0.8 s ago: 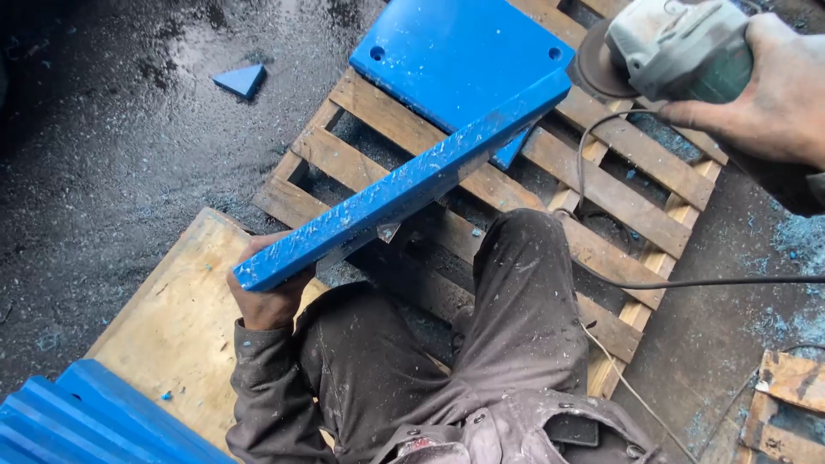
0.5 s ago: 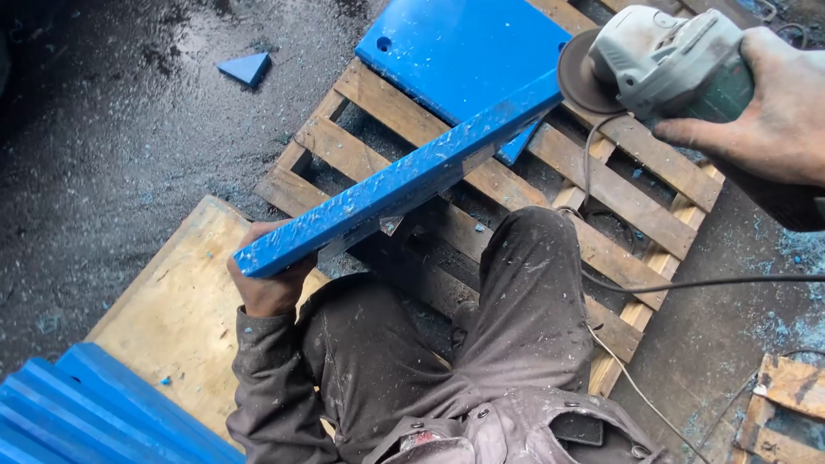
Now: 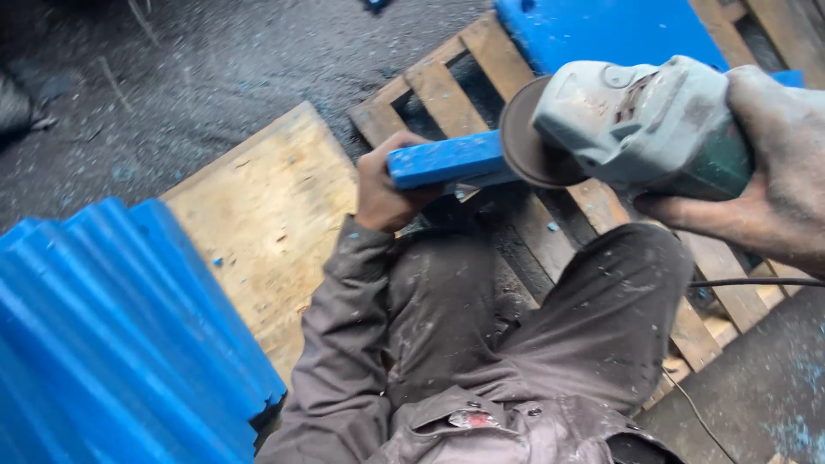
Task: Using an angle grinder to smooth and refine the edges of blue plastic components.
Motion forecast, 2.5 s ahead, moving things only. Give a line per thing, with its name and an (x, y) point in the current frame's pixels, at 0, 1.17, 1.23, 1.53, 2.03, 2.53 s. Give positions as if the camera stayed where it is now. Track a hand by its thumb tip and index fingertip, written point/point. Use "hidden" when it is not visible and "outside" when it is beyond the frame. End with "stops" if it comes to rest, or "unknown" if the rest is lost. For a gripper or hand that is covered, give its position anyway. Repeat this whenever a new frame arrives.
grey and green angle grinder: (638, 126) (511, 156) (535, 151) (809, 111) (561, 131) (789, 100)
blue plastic panel: (474, 159) (404, 172) (400, 173) (567, 138) (421, 157) (562, 138)
left hand: (440, 180)/(430, 153) (436, 186)/(416, 141) (438, 185)/(421, 155) (441, 182)/(436, 153) (427, 174)/(420, 147) (435, 183)/(427, 154)
right hand: (652, 210)/(699, 118) (557, 222)/(559, 122) (582, 227)/(581, 127) (709, 223)/(719, 160) (624, 205)/(661, 116) (803, 215)/(819, 158)

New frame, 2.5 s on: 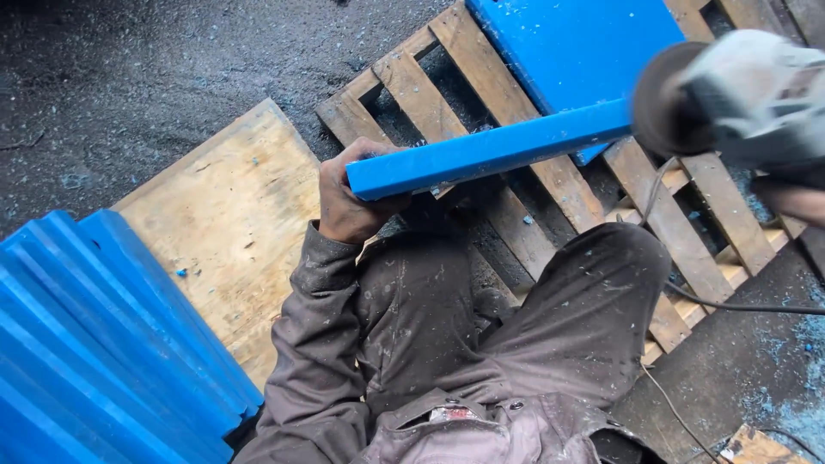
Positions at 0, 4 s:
blue plastic panel: (535, 140) (638, 174)
left hand: (410, 187)/(401, 158) (570, 228)/(565, 143)

